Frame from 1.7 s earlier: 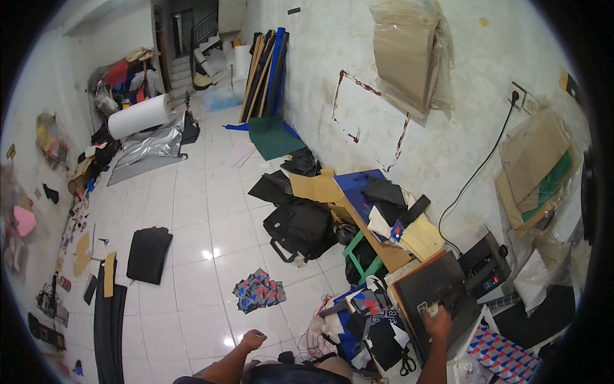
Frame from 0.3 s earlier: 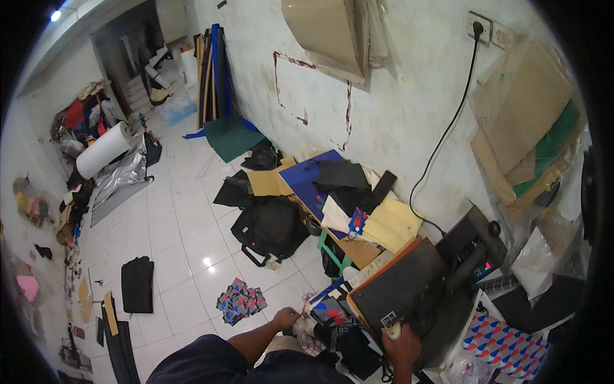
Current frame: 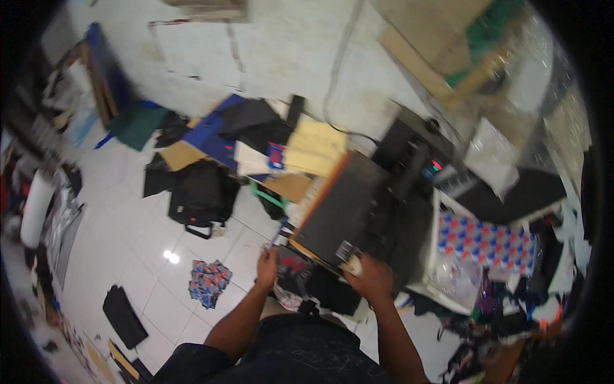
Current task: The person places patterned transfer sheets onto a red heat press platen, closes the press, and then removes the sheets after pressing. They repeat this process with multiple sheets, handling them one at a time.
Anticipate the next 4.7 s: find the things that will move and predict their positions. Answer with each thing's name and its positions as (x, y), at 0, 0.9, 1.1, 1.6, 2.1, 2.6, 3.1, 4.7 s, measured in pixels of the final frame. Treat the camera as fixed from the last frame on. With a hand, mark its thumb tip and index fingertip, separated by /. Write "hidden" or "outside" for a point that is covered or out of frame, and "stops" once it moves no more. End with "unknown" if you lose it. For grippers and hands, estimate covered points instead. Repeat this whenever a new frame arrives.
black heat press lid with lever handle: (365, 221) (365, 221) (365, 221) (365, 221) (365, 221) (365, 221) (358, 218) (401, 206)
left hand: (274, 248)/(278, 255) (291, 228)/(305, 226) (291, 231)/(303, 227) (295, 235)/(302, 235) (293, 229)/(300, 229) (299, 234)/(308, 237) (261, 279)/(260, 280) (257, 319)/(253, 320)
right hand: (346, 272)/(361, 262) (344, 277)/(359, 265) (346, 280)/(357, 268) (354, 285)/(361, 271) (351, 273)/(360, 270) (362, 277)/(368, 265) (355, 273)/(364, 256) (496, 98)/(502, 104)

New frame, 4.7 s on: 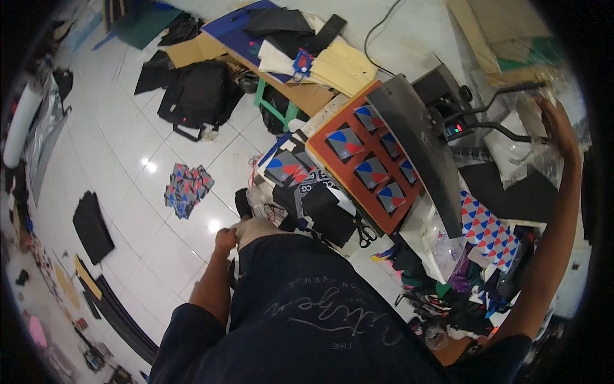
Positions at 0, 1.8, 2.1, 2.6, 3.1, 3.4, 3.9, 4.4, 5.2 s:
black heat press lid with lever handle: (420, 149) (442, 138) stops
left hand: (237, 234)/(233, 234) (251, 184)/(245, 185) (285, 140)/(270, 130) (334, 146)/(318, 131) (346, 155)/(335, 136) (344, 153)/(337, 136) (340, 151)/(335, 135) (326, 144)/(322, 142) (331, 149)/(319, 131)
right hand: (538, 96)/(540, 104) (536, 201)/(544, 190) (367, 216)/(369, 209) (364, 229)/(367, 221) (367, 200)/(376, 189) (366, 191)/(372, 176) (364, 190)/(367, 179) (367, 186)/(370, 177) (365, 185)/(367, 179)

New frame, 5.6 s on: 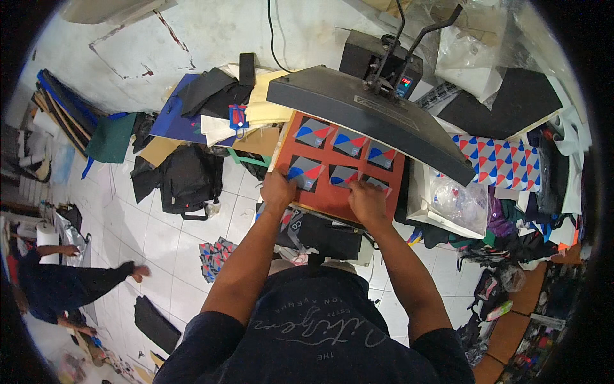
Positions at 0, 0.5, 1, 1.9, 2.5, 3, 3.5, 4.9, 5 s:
grey, red and blue patterned sheet: (305, 174) (305, 174) (305, 174) (305, 178) (308, 179) (308, 180) (297, 203) (307, 205) (308, 205)
grey, red and blue patterned sheet: (343, 177) (344, 174) (324, 168) (308, 175) (309, 176) (309, 177) (296, 202) (309, 204) (310, 204)
grey, red and blue patterned sheet: (378, 188) (378, 188) (378, 188) (369, 193) (364, 190) (346, 176) (295, 199) (311, 203) (312, 203)
grey, red and blue patterned sheet: (382, 156) (382, 156) (382, 156) (382, 156) (382, 156) (382, 156) (382, 156) (316, 203) (318, 203)
left hand: (294, 181)/(283, 176) (295, 183)/(285, 174) (294, 182)/(284, 176) (303, 174)/(288, 159) (304, 173)/(289, 159) (303, 171)/(289, 158) (286, 191)/(297, 190) (296, 202)/(304, 201) (296, 202)/(303, 201)
right hand: (355, 193)/(354, 185) (352, 190)/(353, 185) (333, 188)/(332, 182) (369, 203)/(384, 203) (366, 202)/(381, 197) (352, 185)/(359, 177) (321, 197)/(326, 189) (344, 153)/(343, 150) (343, 154)/(342, 151)

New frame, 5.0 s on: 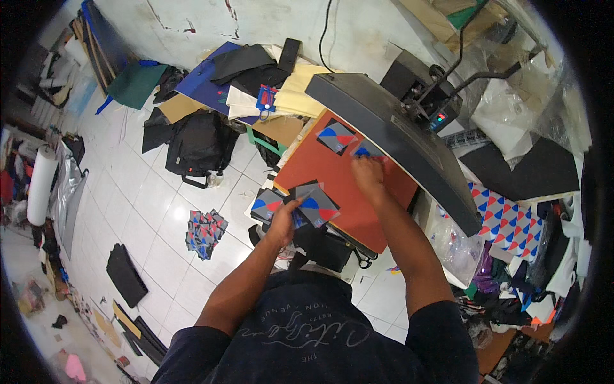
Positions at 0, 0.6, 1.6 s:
grey, red and blue patterned sheet: (309, 206) (306, 205) (284, 214)
grey, red and blue patterned sheet: (311, 205) (308, 204) (286, 212)
grey, red and blue patterned sheet: (313, 204) (308, 202) (282, 212)
grey, red and blue patterned sheet: (319, 206) (311, 202) (287, 211)
grey, red and blue patterned sheet: (367, 153) (313, 201) (281, 211)
grey, red and blue patterned sheet: (336, 136) (333, 132) (285, 208)
left hand: (298, 199)/(305, 200) (299, 197)/(305, 196) (274, 216)/(275, 210)
right hand: (357, 166)/(357, 163) (325, 146)/(329, 147) (320, 238)/(323, 230)

